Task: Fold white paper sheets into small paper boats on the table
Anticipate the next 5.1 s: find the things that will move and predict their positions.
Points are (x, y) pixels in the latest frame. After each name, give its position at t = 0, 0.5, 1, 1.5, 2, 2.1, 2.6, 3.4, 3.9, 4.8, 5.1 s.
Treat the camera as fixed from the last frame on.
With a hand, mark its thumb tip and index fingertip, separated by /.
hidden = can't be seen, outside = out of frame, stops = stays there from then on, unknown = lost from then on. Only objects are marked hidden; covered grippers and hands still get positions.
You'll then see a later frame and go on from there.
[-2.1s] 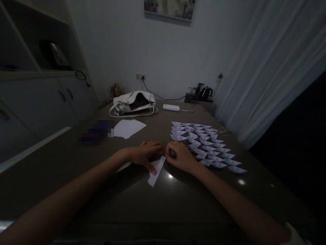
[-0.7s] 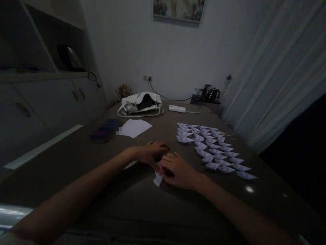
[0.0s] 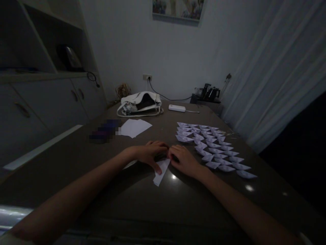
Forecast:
right hand: (172, 161)/(170, 162) (172, 161)/(171, 162) (172, 161)/(170, 162) (171, 166)/(169, 166) (169, 167)/(169, 166) (166, 172)/(167, 171) (166, 171)/(166, 170) (167, 169)/(167, 169) (167, 170)/(166, 170) (168, 168)/(167, 168) (170, 167)/(169, 167)

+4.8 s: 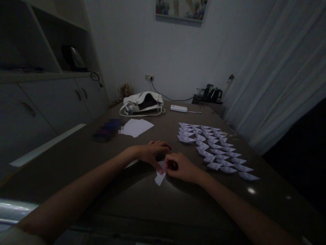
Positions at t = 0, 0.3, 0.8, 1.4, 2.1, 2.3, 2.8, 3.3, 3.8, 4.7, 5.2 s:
right hand: (169, 168)/(168, 168) (172, 167)/(170, 167) (173, 163)/(169, 161) (168, 170)/(166, 169) (170, 163)/(170, 164) (166, 171)/(167, 172) (166, 173)/(167, 174) (165, 176)/(165, 176) (164, 180)/(164, 182) (163, 182)/(164, 182) (164, 177)/(164, 178)

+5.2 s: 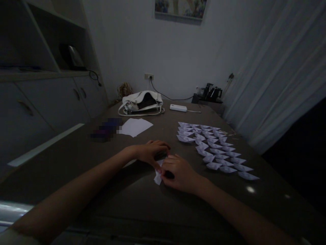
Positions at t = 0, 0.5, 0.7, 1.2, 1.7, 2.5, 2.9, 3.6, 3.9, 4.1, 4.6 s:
partly folded white paper: (159, 172) (159, 172) (161, 171) (162, 169) (162, 169) (161, 169) (159, 172) (163, 169) (162, 169) (162, 169) (167, 161)
left hand: (162, 172)/(169, 157) (162, 174)/(169, 156) (163, 174)/(171, 155) (163, 174)/(169, 158) (163, 175)/(169, 157) (163, 174)/(170, 155) (162, 174)/(171, 156) (163, 174)/(169, 157) (163, 174)/(169, 157) (163, 174)/(169, 157) (168, 164)/(171, 152)
right hand: (163, 178)/(162, 178) (164, 175)/(164, 176) (166, 170)/(166, 171) (171, 159)/(171, 160) (172, 156)/(173, 157) (167, 165)/(168, 166) (164, 177)/(164, 177) (174, 155)/(174, 156) (173, 155)/(173, 155) (172, 155)/(172, 156) (176, 151)/(175, 152)

